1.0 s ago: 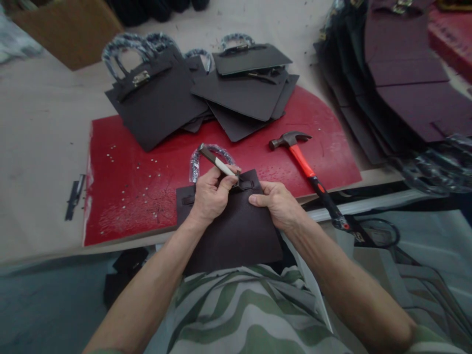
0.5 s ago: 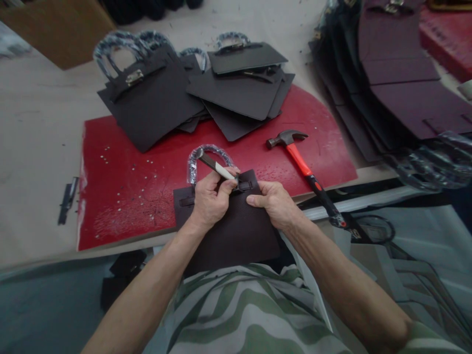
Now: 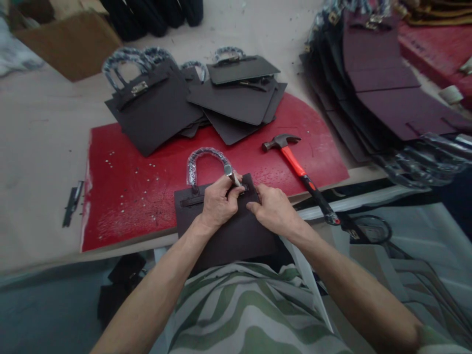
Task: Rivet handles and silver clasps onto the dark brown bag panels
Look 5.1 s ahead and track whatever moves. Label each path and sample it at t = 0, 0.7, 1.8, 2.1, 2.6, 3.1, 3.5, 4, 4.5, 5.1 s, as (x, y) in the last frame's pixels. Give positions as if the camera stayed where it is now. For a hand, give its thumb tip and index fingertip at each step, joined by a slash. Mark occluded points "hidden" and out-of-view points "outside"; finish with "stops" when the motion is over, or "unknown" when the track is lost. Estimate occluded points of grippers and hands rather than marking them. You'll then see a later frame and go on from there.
claw hammer with orange and black handle: (299, 172) (302, 176) (331, 174) (306, 176) (299, 177) stops
steel pronged punch: (233, 177) (240, 179) (243, 178) (244, 181) (239, 182) (178, 182) (134, 181) (133, 186) stops
right hand: (250, 204)/(250, 199) (298, 183)/(300, 180) (332, 197)/(346, 211) (308, 184)/(316, 197) (252, 193)/(246, 180) (246, 196)/(244, 177) (245, 194)/(243, 182) (242, 191)/(239, 186) (240, 185)/(243, 187) (239, 183)/(240, 181)

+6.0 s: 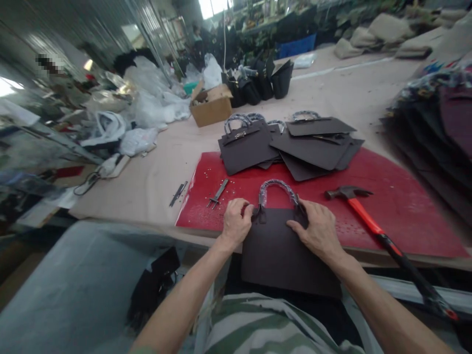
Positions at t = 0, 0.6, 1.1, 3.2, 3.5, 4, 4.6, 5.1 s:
dark flat chisel punch: (176, 195) (176, 195) (176, 195) hidden (167, 192) (219, 201) (263, 215) (268, 217)
left hand: (249, 206)/(250, 207) (210, 193)/(208, 196) (224, 196)/(217, 197) unknown

